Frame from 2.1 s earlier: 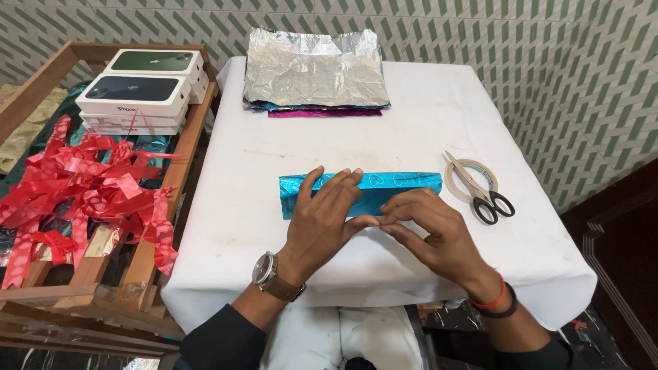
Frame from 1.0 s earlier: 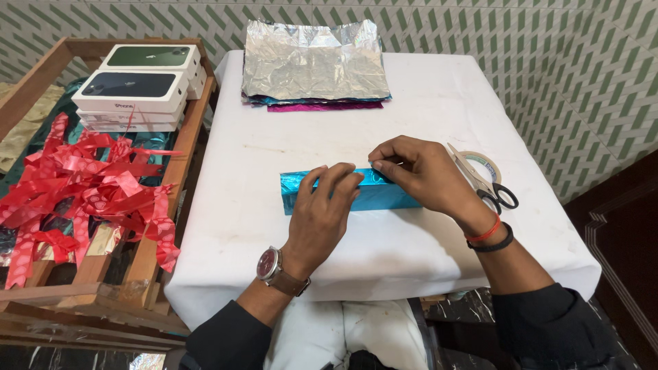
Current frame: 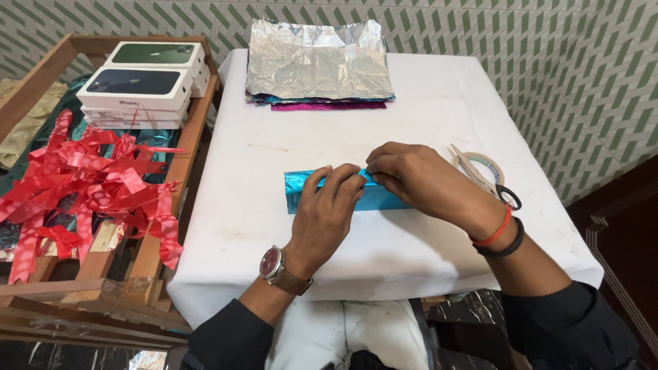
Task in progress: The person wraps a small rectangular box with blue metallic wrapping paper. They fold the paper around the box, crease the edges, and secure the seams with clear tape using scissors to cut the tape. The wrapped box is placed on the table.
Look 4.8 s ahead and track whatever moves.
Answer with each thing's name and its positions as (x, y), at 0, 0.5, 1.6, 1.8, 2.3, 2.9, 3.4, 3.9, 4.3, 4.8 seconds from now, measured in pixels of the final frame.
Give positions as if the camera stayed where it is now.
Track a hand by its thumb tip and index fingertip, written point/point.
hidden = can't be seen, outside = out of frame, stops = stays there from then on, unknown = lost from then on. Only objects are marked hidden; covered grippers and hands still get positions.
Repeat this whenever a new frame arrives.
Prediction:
box wrapped in blue metallic paper: (365, 190) (366, 191) (365, 188) (339, 164) (361, 128) (350, 122) (310, 108) (318, 116) (306, 104) (343, 121)
left hand: (362, 192)/(362, 179) (362, 192)/(361, 178) (352, 192)/(349, 177) (322, 183)/(274, 153) (329, 146)/(326, 113) (316, 137)/(312, 112) (265, 108)/(281, 122) (277, 112)/(285, 129) (277, 112)/(281, 120) (320, 144)/(316, 118)
right hand: (379, 182)/(372, 173) (397, 179)/(376, 168) (364, 191)/(355, 160) (368, 167)/(362, 142) (380, 145)/(382, 112) (373, 142)/(379, 113) (417, 123)/(398, 113) (387, 136)/(388, 112) (392, 136)/(399, 115) (398, 136)/(407, 120)

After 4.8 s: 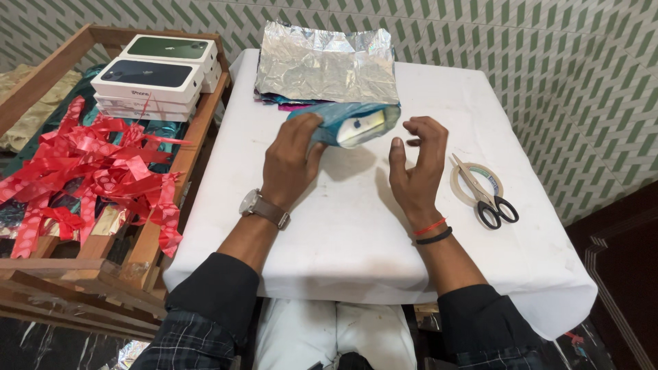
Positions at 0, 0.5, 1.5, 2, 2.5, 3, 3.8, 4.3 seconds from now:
box wrapped in blue metallic paper: (344, 123) (346, 140) (338, 141) (340, 143) (346, 139) (374, 136) (366, 156) (365, 164)
left hand: (321, 144)/(318, 118) (346, 163)/(348, 137) (343, 157)/(350, 136) (347, 160)/(361, 143) (335, 153)/(358, 142) (345, 149)/(344, 129) (344, 174)/(342, 148) (350, 175)/(349, 149)
right hand: (398, 141)/(407, 126) (353, 164)/(382, 152) (370, 147)/(380, 151) (373, 145)/(404, 129) (417, 137)/(435, 105) (406, 147)/(407, 127) (394, 172)/(411, 151) (401, 177)/(409, 154)

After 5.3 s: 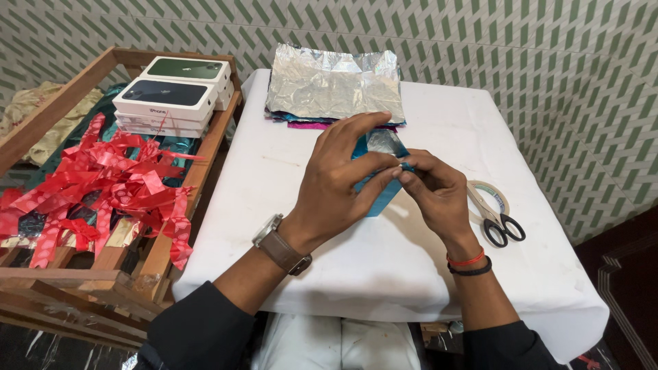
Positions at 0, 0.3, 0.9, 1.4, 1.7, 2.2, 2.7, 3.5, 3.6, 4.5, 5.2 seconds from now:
left hand: (396, 177)/(392, 164) (375, 188)/(360, 145) (356, 179)/(361, 161) (362, 180)/(369, 166) (363, 169)/(368, 163) (360, 162)/(353, 130) (360, 153)/(366, 154) (358, 149)/(364, 151) (359, 149)/(364, 152) (359, 152)/(364, 146) (362, 153)/(368, 151)
right hand: (404, 177)/(401, 164) (405, 176)/(402, 162) (406, 174)/(402, 162) (403, 176)/(399, 170) (405, 168)/(395, 163) (398, 159)/(399, 138) (399, 149)/(392, 152) (397, 147)/(391, 148) (397, 148)/(390, 145) (398, 150)/(391, 145) (406, 148)/(397, 154)

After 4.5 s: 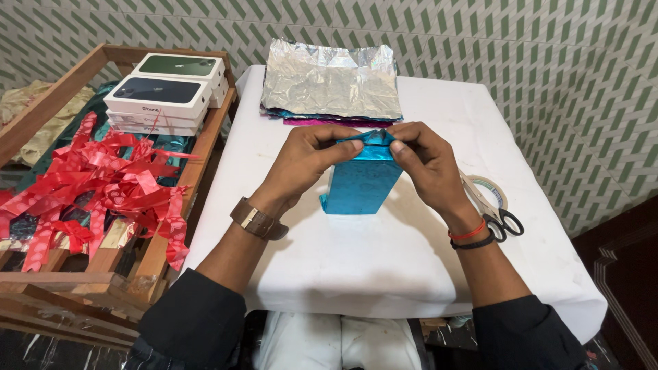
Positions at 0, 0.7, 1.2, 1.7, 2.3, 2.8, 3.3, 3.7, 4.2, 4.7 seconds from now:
box wrapped in blue metallic paper: (363, 174) (364, 177) (370, 180) (373, 177) (369, 141) (388, 140) (369, 148) (375, 151) (372, 160) (373, 163)
left hand: (356, 149)/(361, 142) (359, 150)/(365, 147) (385, 165)/(384, 148) (353, 121)/(349, 117) (325, 149)/(323, 168) (342, 171)/(336, 185) (328, 175)/(320, 167) (361, 158)/(345, 141) (359, 165)/(331, 118) (359, 172)/(330, 123)
right hand: (396, 146)/(389, 142) (403, 145)/(394, 151) (406, 149)/(393, 147) (444, 140)/(380, 150) (396, 162)/(378, 149) (371, 169)/(383, 146) (371, 182)/(374, 150) (380, 183)/(376, 148) (395, 167)/(375, 151) (372, 126)/(365, 111)

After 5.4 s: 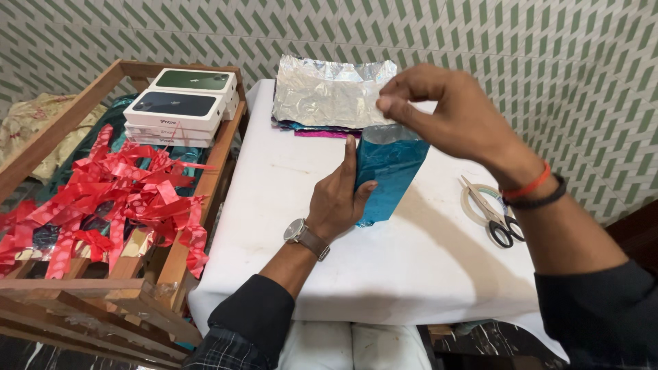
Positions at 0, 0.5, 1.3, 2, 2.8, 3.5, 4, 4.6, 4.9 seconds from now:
box wrapped in blue metallic paper: (390, 173) (375, 180) (386, 177) (383, 176) (379, 185) (385, 177) (386, 177) (385, 180) (389, 182)
left hand: (377, 183)/(345, 138) (375, 182)/(350, 139) (381, 183)/(365, 145) (375, 179)/(362, 148) (370, 175)/(365, 154) (370, 174)/(371, 151) (373, 168)/(375, 155) (374, 169)/(376, 158) (379, 171)/(380, 159)
right hand: (382, 109)/(388, 106) (342, 160)/(378, 144) (384, 137)/(393, 143) (398, 153)/(405, 137) (388, 183)/(380, 136) (414, 179)/(417, 163) (418, 174)/(425, 155) (418, 177)/(424, 156) (418, 173)/(416, 159)

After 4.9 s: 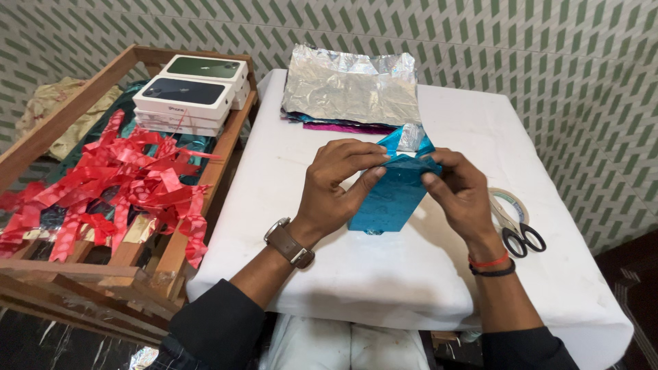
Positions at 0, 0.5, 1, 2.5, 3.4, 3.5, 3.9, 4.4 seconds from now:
left hand: (383, 174)/(385, 161) (386, 179)/(388, 162) (387, 169)/(387, 164) (383, 159)/(385, 162) (378, 154)/(379, 163) stops
right hand: (426, 177)/(425, 162) (422, 172)/(415, 169) (425, 169)/(414, 173) (418, 165)/(405, 163) (414, 161)/(401, 159) (413, 155)/(402, 160) (411, 155)/(401, 161) (414, 153)/(402, 145)

